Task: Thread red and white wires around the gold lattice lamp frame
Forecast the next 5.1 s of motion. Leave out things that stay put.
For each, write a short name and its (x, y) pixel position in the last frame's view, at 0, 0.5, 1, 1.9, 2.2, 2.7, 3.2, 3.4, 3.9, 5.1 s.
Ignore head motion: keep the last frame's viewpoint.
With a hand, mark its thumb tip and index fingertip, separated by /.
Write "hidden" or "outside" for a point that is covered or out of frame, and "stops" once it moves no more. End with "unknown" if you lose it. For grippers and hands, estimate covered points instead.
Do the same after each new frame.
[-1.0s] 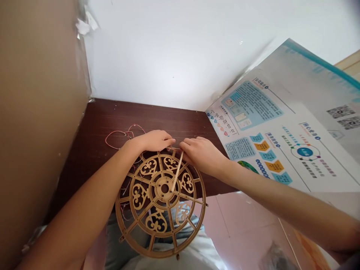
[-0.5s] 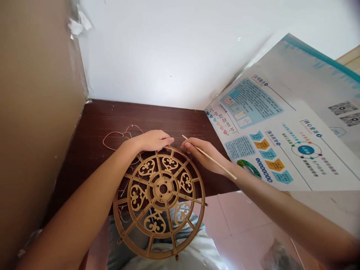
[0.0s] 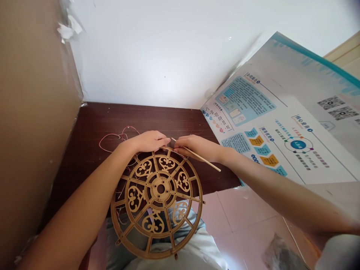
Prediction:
thin wooden stick: (196, 154) (186, 163) (180, 172) (196, 148) (196, 152) (199, 155) (201, 156) (202, 156) (198, 161) (194, 160)
left hand: (172, 140)/(162, 150) (171, 141)/(160, 150) (171, 136)/(160, 148) (167, 150)/(164, 151) (167, 149)/(163, 151) (170, 154)/(167, 151) (168, 156)/(168, 153) (169, 155)/(168, 153) (168, 155)/(164, 155) (169, 154)/(169, 154)
right hand: (174, 151)/(182, 156) (177, 151)/(175, 150) (175, 152)/(172, 153) (177, 137)/(177, 144) (178, 140)/(176, 145) (178, 147)/(175, 149) (179, 150)/(176, 152) (179, 151)/(177, 154) (179, 163)/(177, 158) (177, 155)/(175, 152)

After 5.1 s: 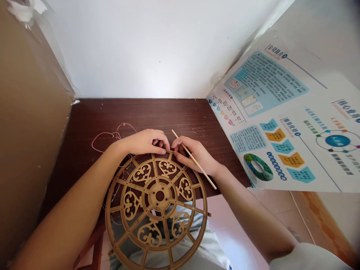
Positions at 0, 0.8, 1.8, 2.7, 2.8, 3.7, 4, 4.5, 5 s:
right hand: (175, 154)/(173, 150) (173, 154)/(173, 152) (174, 154)/(174, 155) (172, 153)/(173, 152) (172, 150)/(173, 152) (168, 154)/(168, 156) stops

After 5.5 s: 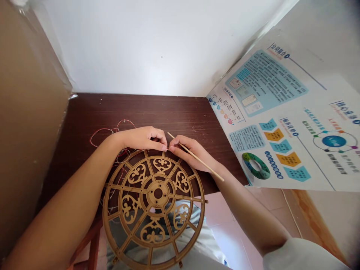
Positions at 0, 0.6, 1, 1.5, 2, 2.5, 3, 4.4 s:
thin wooden stick: (196, 157) (203, 150) (210, 143) (209, 146) (212, 171) (211, 168) stops
round gold lattice lamp frame: (158, 194) (158, 193) (158, 194) (158, 193) (161, 186) (166, 174) (167, 172) (160, 186)
red and white wires: (113, 135) (113, 135) (113, 135) (114, 134) (122, 130) (130, 127) (131, 126) (121, 131)
left hand: (167, 150)/(163, 151) (168, 147)/(164, 148) (168, 146)/(164, 148) (169, 146)/(163, 148) (171, 145)/(164, 150) (171, 145)/(165, 151) (172, 144)/(165, 151) (170, 146)/(163, 151)
right hand: (170, 149)/(171, 152) (182, 130)/(180, 138) (194, 122)/(190, 129) (191, 130)/(191, 132) (195, 156)/(190, 152) (195, 157)/(188, 152) (194, 155)/(190, 152) (189, 148)/(195, 154)

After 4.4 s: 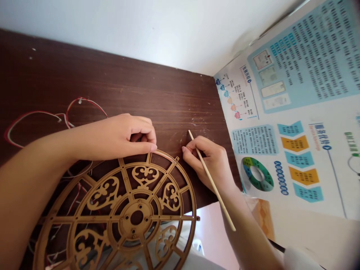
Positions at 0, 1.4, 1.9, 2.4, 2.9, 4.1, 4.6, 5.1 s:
thin wooden stick: (210, 179) (214, 175) (209, 168) (205, 166) (205, 167) (211, 167) (209, 168) (211, 164)
right hand: (184, 148)/(190, 157) (188, 143)/(191, 154) (182, 140)/(186, 149) (181, 141)/(187, 149) (181, 141)/(187, 149) (183, 138)/(188, 148) (182, 140)/(187, 149) (186, 138)/(191, 147)

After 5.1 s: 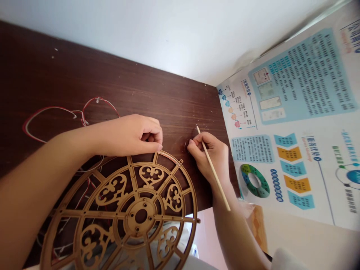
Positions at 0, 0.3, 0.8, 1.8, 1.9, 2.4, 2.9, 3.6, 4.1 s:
thin wooden stick: (213, 168) (212, 165) (202, 174) (206, 179) (213, 178) (205, 181) (212, 182) (222, 182) (203, 188)
right hand: (190, 143)/(194, 151) (194, 138)/(191, 140) (188, 150)/(183, 149) (193, 156)/(189, 159) (198, 153)/(195, 154) (191, 158)/(187, 155) (197, 156)/(197, 160) (201, 154)/(201, 153) (197, 171)/(184, 159)

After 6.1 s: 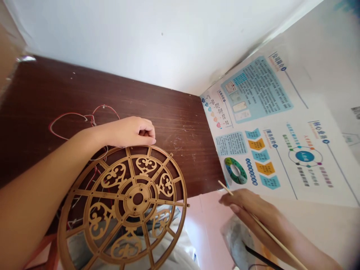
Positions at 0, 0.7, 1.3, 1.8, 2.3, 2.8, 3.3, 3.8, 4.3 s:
thin wooden stick: (261, 225) (207, 190) (237, 230) (237, 234) (184, 98) (185, 92) (184, 93) (182, 94) (176, 95)
right hand: (232, 207)/(225, 205) (188, 175)/(185, 173) (222, 211)/(216, 216) (224, 230)/(221, 236) (170, 63)/(150, 88) (168, 65)/(149, 88) (162, 66)/(148, 88) (155, 69)/(146, 91) (149, 71)/(141, 94)

